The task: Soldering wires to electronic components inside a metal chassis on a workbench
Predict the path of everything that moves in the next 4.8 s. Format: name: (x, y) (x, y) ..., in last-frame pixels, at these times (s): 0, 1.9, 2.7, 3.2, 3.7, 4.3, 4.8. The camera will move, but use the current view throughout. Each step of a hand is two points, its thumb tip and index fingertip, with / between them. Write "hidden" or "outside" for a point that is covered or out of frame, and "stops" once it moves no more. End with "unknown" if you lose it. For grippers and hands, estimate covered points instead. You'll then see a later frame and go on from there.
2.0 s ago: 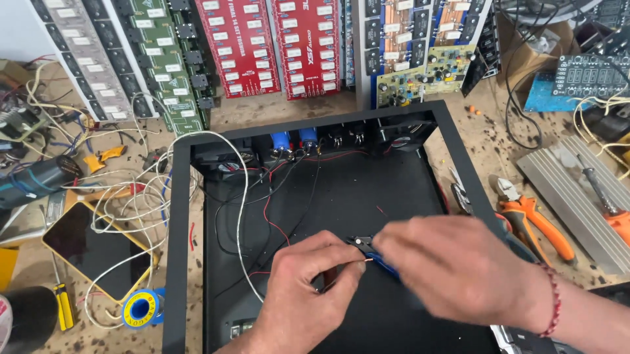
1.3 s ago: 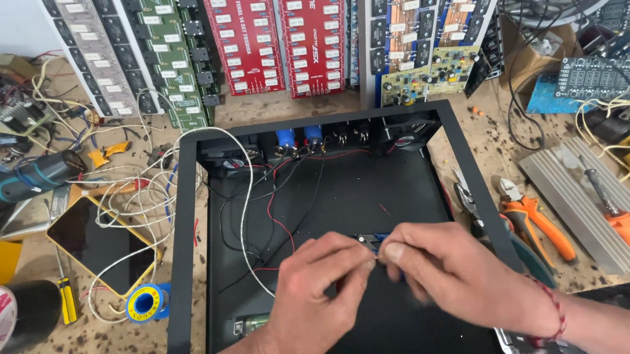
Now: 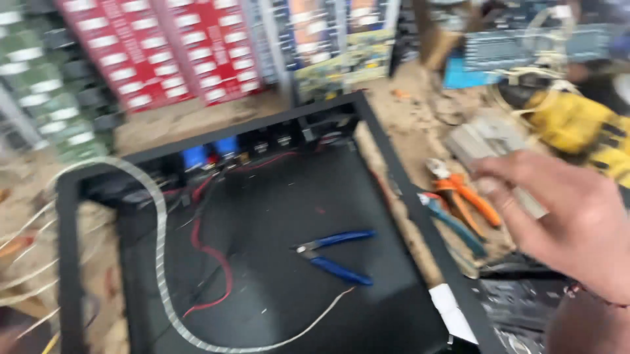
blue and yellow solder spool: hidden (234, 219) (215, 255) (238, 263) (213, 291) stops
orange-handled soldering iron: (522, 192) (522, 192) hidden hidden hidden (320, 138) (295, 197)
left hand: (124, 300)/(130, 270) (254, 228)/(237, 194) (259, 247)/(249, 231) (252, 266)/(245, 254) (298, 245)/(284, 240) (240, 206)/(252, 199) (204, 205)/(216, 200)
right hand: (467, 223)/(449, 198) (538, 211)/(542, 190) unknown

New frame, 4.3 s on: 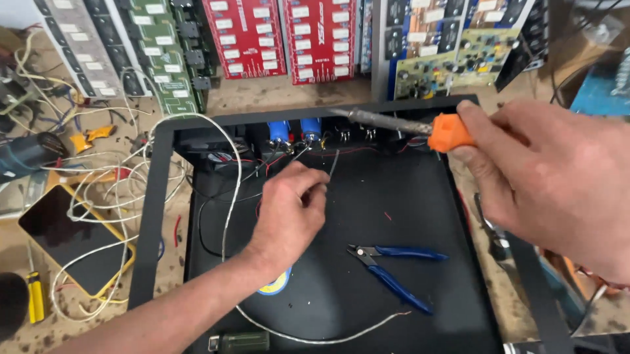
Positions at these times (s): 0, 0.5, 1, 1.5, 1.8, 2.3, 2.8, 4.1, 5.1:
orange-handled soldering iron: (448, 133) (437, 192) (424, 198) (406, 194) stops
left hand: (319, 189)/(333, 184) (282, 179)/(295, 177) (289, 185)/(305, 186) (288, 184)/(308, 190) (286, 183)/(305, 189) (290, 179)/(310, 185) (292, 175)/(311, 181) (297, 171)/(314, 174) (295, 169)/(314, 170)
right hand: (466, 151)/(470, 105) (453, 209)/(455, 180) (436, 231)/(438, 197) (416, 220)/(417, 196) (410, 218)/(412, 192) (411, 221)/(413, 194) (413, 213)/(412, 196) (424, 222)/(421, 202) (426, 206)/(419, 201)

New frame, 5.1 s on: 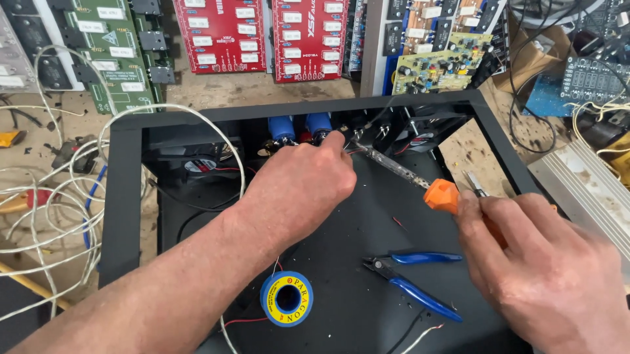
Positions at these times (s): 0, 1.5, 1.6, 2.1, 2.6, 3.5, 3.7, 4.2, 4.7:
orange-handled soldering iron: (442, 196) (440, 191) (442, 193) (470, 183) (472, 163) (466, 155) (469, 156) stops
left hand: (298, 179)/(322, 178) (298, 169)/(334, 133) (300, 168)/(335, 134) (313, 174)/(340, 141) (340, 170)/(348, 153) (346, 167)/(353, 139) stops
right hand: (474, 208)/(469, 202) (469, 202)/(465, 191) (471, 209)/(468, 193) (493, 201)/(498, 179) (509, 179)/(503, 169) (500, 178)/(496, 162) (504, 173)/(500, 166) (505, 175)/(499, 167) (513, 173)/(504, 170)

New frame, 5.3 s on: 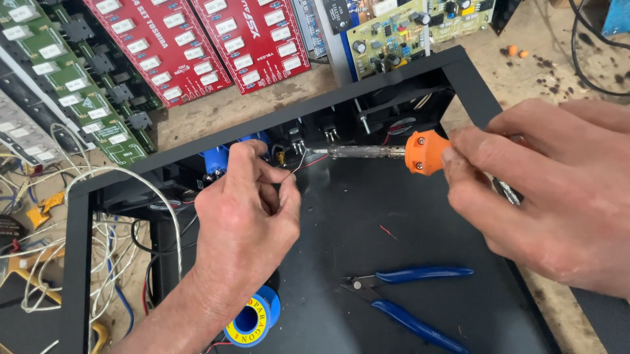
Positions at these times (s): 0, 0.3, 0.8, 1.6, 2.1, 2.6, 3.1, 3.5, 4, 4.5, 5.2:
orange-handled soldering iron: (425, 152) (425, 152) (425, 153) (457, 163) (473, 164) stops
left hand: (283, 184)/(269, 157) (283, 187)/(272, 160) (282, 183)/(272, 157) (295, 183)/(293, 161) (321, 176)/(310, 149) (318, 177)/(304, 150) (320, 176)/(308, 149) (318, 174)/(305, 147) (317, 171)/(306, 146) (319, 165)/(309, 142) (321, 169)/(310, 147)
right hand: (483, 179)/(475, 166) (488, 178)/(473, 165) (482, 178)/(472, 165) (498, 197)/(496, 175) (508, 213)/(519, 181) (513, 183)/(517, 191) (518, 194)/(520, 187) (519, 188)/(518, 189) (519, 189)/(519, 189) (516, 190)/(519, 188) (517, 209)/(512, 180)

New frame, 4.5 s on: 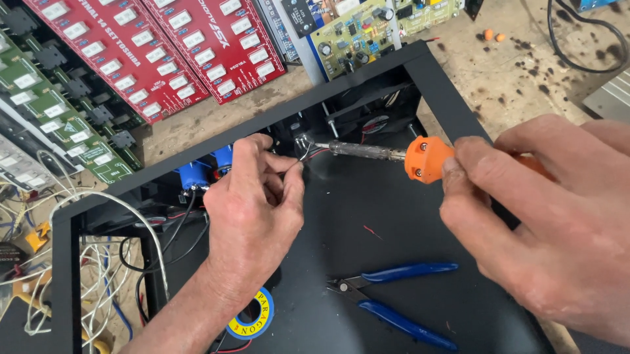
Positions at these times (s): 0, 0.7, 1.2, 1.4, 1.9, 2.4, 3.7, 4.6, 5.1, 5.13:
orange-handled soldering iron: (426, 160) (428, 161) (428, 162) (427, 161) (431, 159) (436, 178) (400, 192) stops
left hand: (288, 171)/(272, 150) (290, 175)/(273, 155) (289, 173)/(275, 152) (291, 171)/(276, 150) (291, 166)/(277, 147) (278, 190)/(276, 169) (273, 179)/(270, 148) (273, 176)/(273, 148) (278, 172)/(276, 146) (278, 172)/(276, 147)
right hand: (470, 185)/(475, 182) (474, 204)/(470, 174) (473, 192)/(477, 184) (473, 196)/(474, 179) (472, 192)/(477, 179) (479, 218)/(477, 202) (420, 200)/(448, 238) (405, 220)/(445, 244) (406, 221)/(449, 249) (407, 221)/(448, 248)

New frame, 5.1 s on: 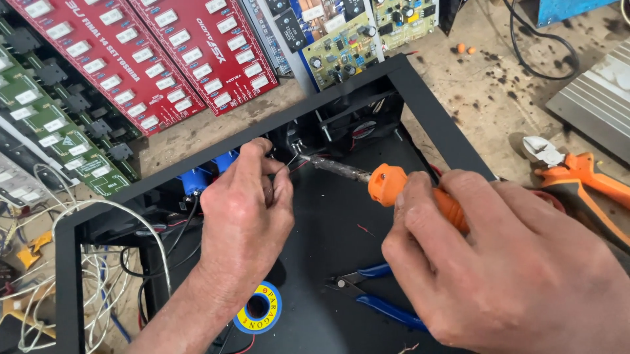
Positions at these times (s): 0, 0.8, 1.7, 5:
left hand: (275, 176)/(273, 152) (271, 171)/(272, 151) (279, 165)/(278, 143) outside/(386, 336)

